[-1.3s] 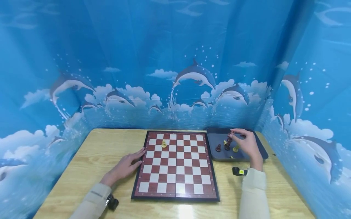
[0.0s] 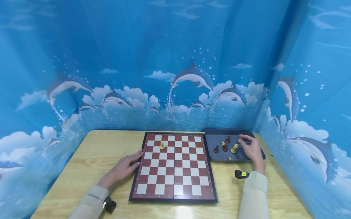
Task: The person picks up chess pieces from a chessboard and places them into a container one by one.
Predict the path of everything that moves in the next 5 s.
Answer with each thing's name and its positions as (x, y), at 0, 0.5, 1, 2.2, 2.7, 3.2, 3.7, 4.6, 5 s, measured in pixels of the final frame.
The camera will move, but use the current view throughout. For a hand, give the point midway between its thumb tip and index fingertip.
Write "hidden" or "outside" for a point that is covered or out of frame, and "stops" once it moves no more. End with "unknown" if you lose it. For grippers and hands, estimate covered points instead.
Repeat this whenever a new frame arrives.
cream chess pawn: (162, 145) (162, 145) (162, 145) (162, 145) (162, 145) (162, 145) (160, 140) (177, 142) (191, 139)
right hand: (239, 137) (238, 135) (229, 131) (172, 139) (162, 142) (161, 144) (159, 138) (177, 139) (190, 137)

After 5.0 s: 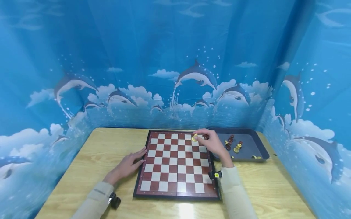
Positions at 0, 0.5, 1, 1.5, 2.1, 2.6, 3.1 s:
cream chess pawn: (195, 138) (210, 136) (227, 135) (237, 136) (244, 138) (247, 140) (247, 143)
right hand: (193, 136) (210, 133) (227, 132) (238, 134) (245, 136) (247, 138) (248, 140)

